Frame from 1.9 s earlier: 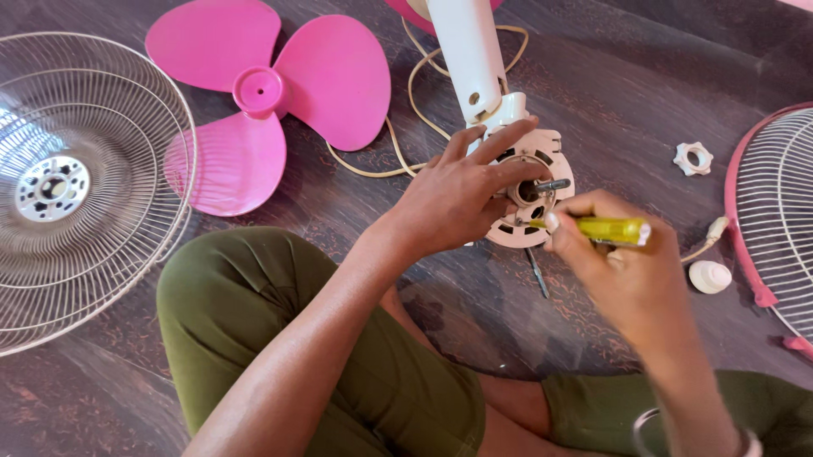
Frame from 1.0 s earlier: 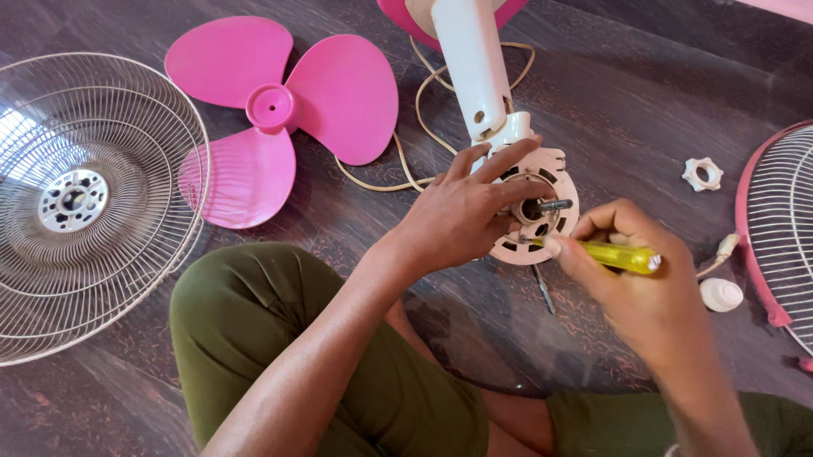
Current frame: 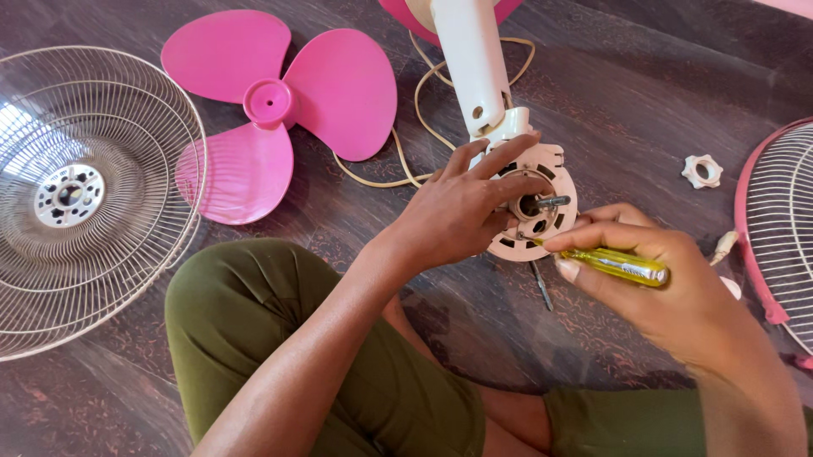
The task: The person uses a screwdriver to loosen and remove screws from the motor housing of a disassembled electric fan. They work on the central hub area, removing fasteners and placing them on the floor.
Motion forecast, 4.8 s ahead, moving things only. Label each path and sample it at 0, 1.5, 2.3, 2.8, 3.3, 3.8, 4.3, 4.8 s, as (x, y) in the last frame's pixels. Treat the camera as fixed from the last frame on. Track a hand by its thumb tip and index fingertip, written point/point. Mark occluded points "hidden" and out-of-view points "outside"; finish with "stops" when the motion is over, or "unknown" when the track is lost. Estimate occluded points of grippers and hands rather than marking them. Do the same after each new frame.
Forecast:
yellow screwdriver: (602, 260) (589, 225) (590, 220) (584, 223) (573, 223) (579, 223) (576, 219) (573, 226)
right hand: (569, 277)/(550, 252) (564, 230)/(565, 210) (593, 228)/(630, 180) (581, 221)/(618, 175) (589, 237)/(604, 196) (577, 217)/(627, 180) (601, 222)/(614, 183) (581, 224)/(637, 184)

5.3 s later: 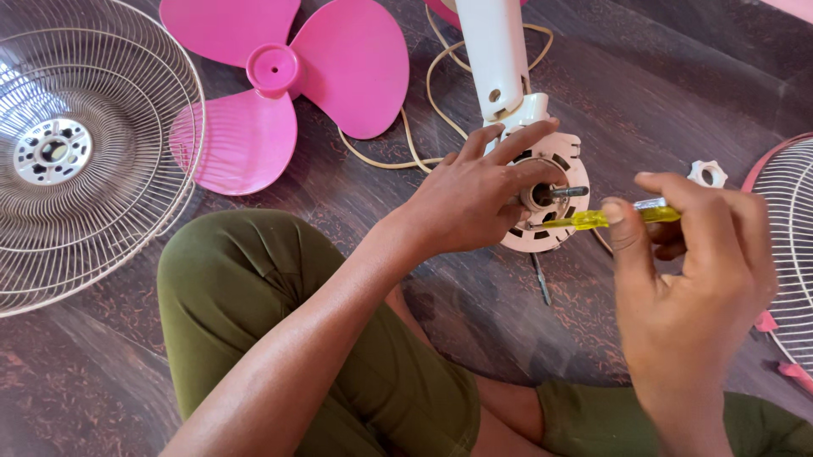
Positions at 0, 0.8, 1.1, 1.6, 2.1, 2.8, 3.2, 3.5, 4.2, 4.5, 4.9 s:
yellow screwdriver: (607, 217) (593, 215) (593, 221) (596, 213) (605, 214) (613, 212) (606, 215) (595, 218) (590, 216) (592, 222) (591, 228)
right hand: (606, 203)/(641, 181) (589, 221)/(617, 180) (602, 225)/(639, 176) (593, 226)/(650, 162) (611, 222)/(663, 177) (623, 210)/(681, 191) (611, 209)/(664, 193) (592, 223)/(623, 187) (583, 214)/(620, 193) (587, 229)/(612, 192) (576, 240)/(610, 182)

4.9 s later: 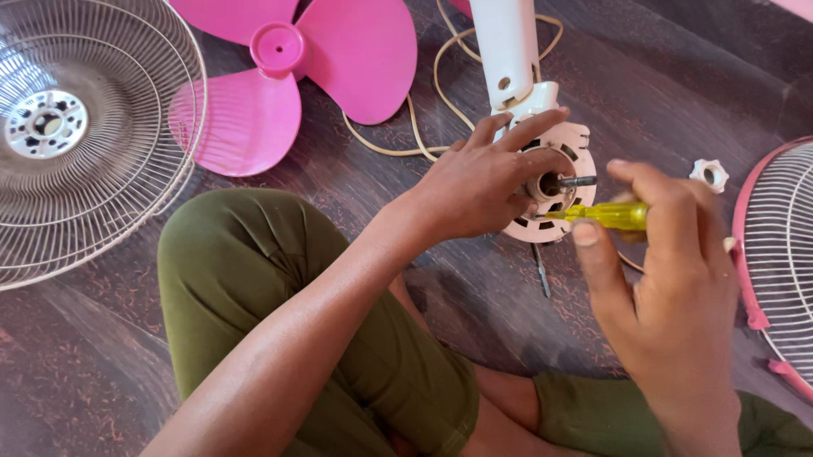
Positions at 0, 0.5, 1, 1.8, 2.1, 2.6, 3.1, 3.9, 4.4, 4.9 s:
yellow screwdriver: (600, 216) (606, 208) (596, 202) (603, 203) (630, 212) (581, 240) (568, 236) (600, 256) (589, 259) (684, 219)
small metal screw: (533, 217) (531, 219) (532, 218) (534, 216) (535, 217) (538, 212) (535, 214) (572, 250) (558, 260) (551, 259)
left hand: (523, 213)/(565, 172) (525, 216)/(564, 173) (525, 214)/(566, 172) (523, 213)/(565, 173) (521, 212)/(567, 173) (526, 204)/(566, 167) (522, 197)/(569, 162) (521, 216)/(573, 147) (514, 255)/(571, 117) (503, 258)/(558, 104)
right hand: (583, 228)/(622, 170) (620, 215)/(667, 168) (606, 214)/(637, 158) (601, 207)/(647, 170) (642, 208)/(670, 186) (541, 223)/(560, 202) (537, 222)/(550, 213) (576, 255)/(580, 255) (566, 263)/(574, 256) (715, 218)/(735, 180)

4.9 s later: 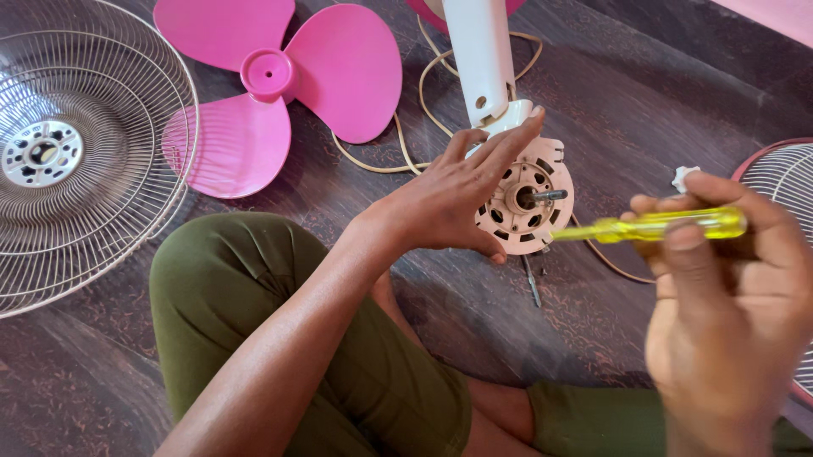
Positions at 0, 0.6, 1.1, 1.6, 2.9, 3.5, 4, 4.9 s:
yellow screwdriver: (650, 227) (552, 187) (560, 188) (561, 189) (540, 157) (540, 166) (554, 164) (552, 164)
left hand: (488, 267)/(533, 116) (492, 259)/(523, 88) (491, 260)/(525, 90) stops
right hand: (679, 226)/(696, 189) (552, 188)/(578, 162) (571, 190)/(596, 161) (572, 190)/(599, 161) (555, 176)/(550, 119) (542, 166)/(552, 142) (551, 155)/(577, 146) (553, 154)/(577, 147)

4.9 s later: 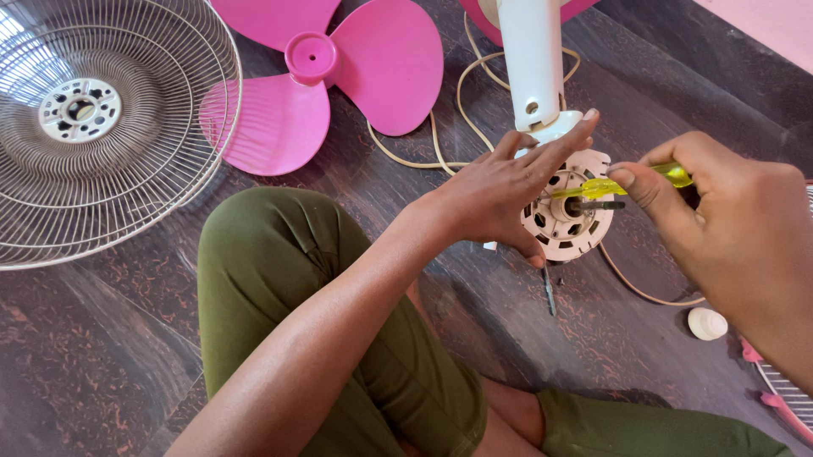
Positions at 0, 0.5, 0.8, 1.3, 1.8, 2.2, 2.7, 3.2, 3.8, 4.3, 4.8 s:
yellow screwdriver: (615, 184) (610, 185) (598, 189) (598, 189) (604, 190) (608, 194) (601, 191) (600, 192) (599, 194) stops
right hand: (619, 175)/(640, 170) (610, 176)/(639, 174) (603, 184)/(629, 179) (612, 193)/(618, 173) (619, 202)/(622, 178) (623, 187)/(623, 174) (612, 190)/(616, 176) (617, 190)/(618, 176) (606, 186)/(622, 181) (607, 197)/(612, 181) (607, 196)/(613, 171)

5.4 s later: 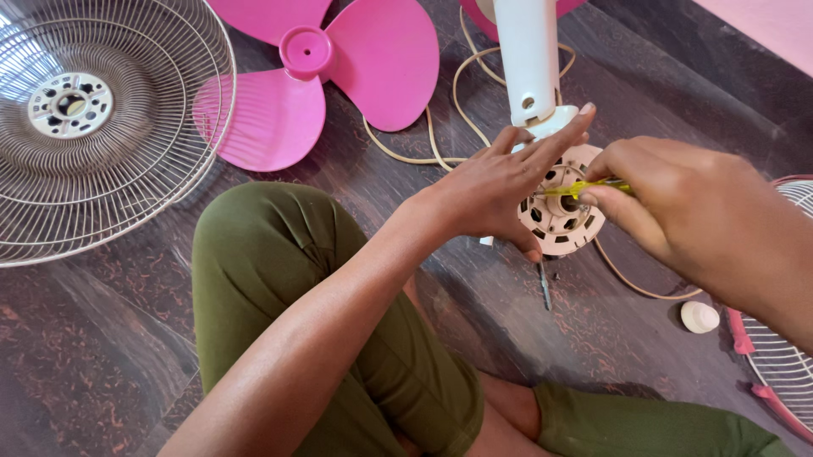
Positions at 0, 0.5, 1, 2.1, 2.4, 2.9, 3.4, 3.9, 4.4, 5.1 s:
right hand: (592, 200)/(602, 180) (597, 214)/(580, 184) (594, 186)/(644, 192) (588, 198)/(608, 180) (591, 211)/(590, 175) (580, 199)/(626, 187) (577, 173)/(605, 180) (590, 205)/(595, 173) (592, 184)/(637, 179) (584, 199)/(585, 155)

